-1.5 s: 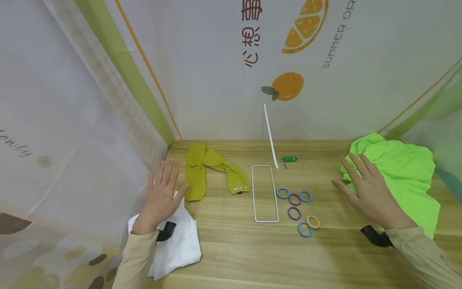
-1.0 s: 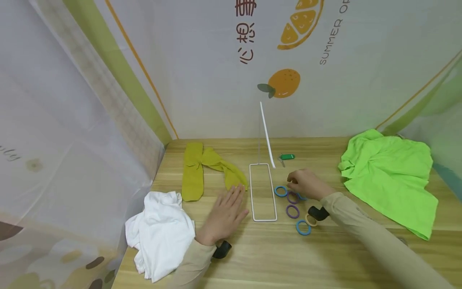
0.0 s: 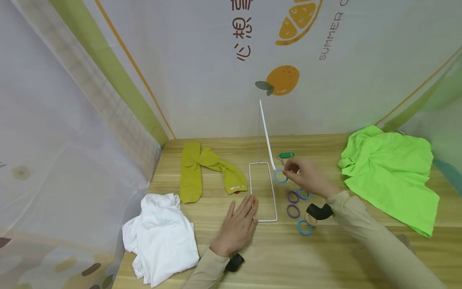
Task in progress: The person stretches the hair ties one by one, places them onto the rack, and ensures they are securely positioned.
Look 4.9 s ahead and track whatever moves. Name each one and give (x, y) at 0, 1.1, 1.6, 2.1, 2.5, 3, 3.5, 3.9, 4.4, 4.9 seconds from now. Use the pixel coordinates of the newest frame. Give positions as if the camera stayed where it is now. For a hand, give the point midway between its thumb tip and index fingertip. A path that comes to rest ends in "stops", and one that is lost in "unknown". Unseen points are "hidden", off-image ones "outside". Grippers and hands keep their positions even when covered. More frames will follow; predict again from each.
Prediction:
blue hair tie: (281, 176) (274, 167) (273, 156) (270, 140) (267, 131) (267, 126) stops
right hand: (285, 174) (283, 168) (281, 158) (278, 142) (274, 134) (272, 129) (285, 137) (299, 186) (295, 196) (294, 191)

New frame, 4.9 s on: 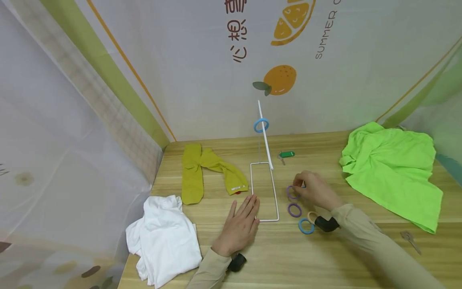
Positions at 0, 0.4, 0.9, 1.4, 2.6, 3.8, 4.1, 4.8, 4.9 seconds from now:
purple hair tie: (293, 193) (287, 183) (280, 182) (272, 170) (264, 141) (262, 129) stops
right hand: (294, 190) (288, 180) (284, 179) (280, 170) (270, 142) (278, 140) (295, 164) (309, 193) (309, 193)

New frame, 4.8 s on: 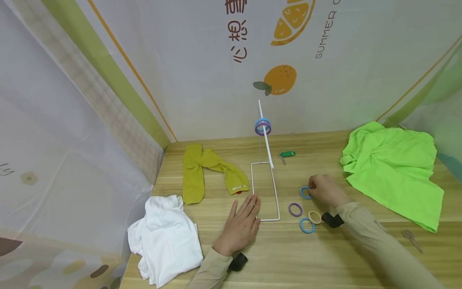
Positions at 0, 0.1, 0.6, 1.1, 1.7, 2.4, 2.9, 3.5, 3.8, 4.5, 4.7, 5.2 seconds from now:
blue hair tie: (306, 193) (306, 193) (303, 192) (286, 177) (278, 178) (270, 161) (268, 149) (265, 138) (264, 135) stops
right hand: (310, 193) (310, 193) (305, 188) (291, 175) (284, 174) (277, 161) (274, 148) (272, 139) (272, 137) (286, 165) (296, 197) (300, 208)

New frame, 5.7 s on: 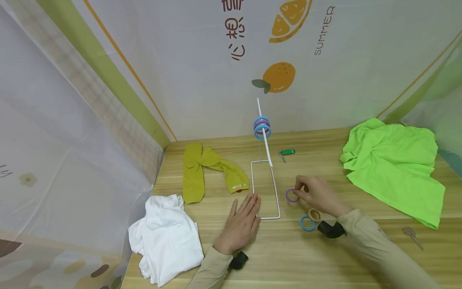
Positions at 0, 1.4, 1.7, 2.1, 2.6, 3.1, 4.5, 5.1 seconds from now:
purple hair tie: (292, 196) (270, 164) (268, 160) (267, 153) (264, 142) (265, 139) stops
beige hair tie: (315, 215) (315, 215) (315, 215) (315, 215) (315, 215) (315, 215) (315, 215) (303, 202)
right hand: (296, 194) (278, 164) (277, 163) (275, 154) (271, 144) (272, 142) (318, 214) (306, 200)

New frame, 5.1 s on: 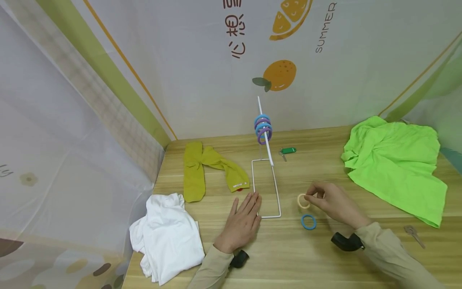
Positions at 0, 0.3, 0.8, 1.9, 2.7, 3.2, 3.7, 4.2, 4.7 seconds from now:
beige hair tie: (304, 201) (290, 190) (280, 180) (267, 150) (266, 138) stops
blue hair tie: (309, 222) (309, 222) (309, 222) (309, 222) (309, 222) (309, 222) (311, 222) (305, 213) (286, 195)
right hand: (307, 199) (295, 189) (288, 178) (274, 150) (275, 141) (300, 186) (312, 220) (307, 210) (292, 193)

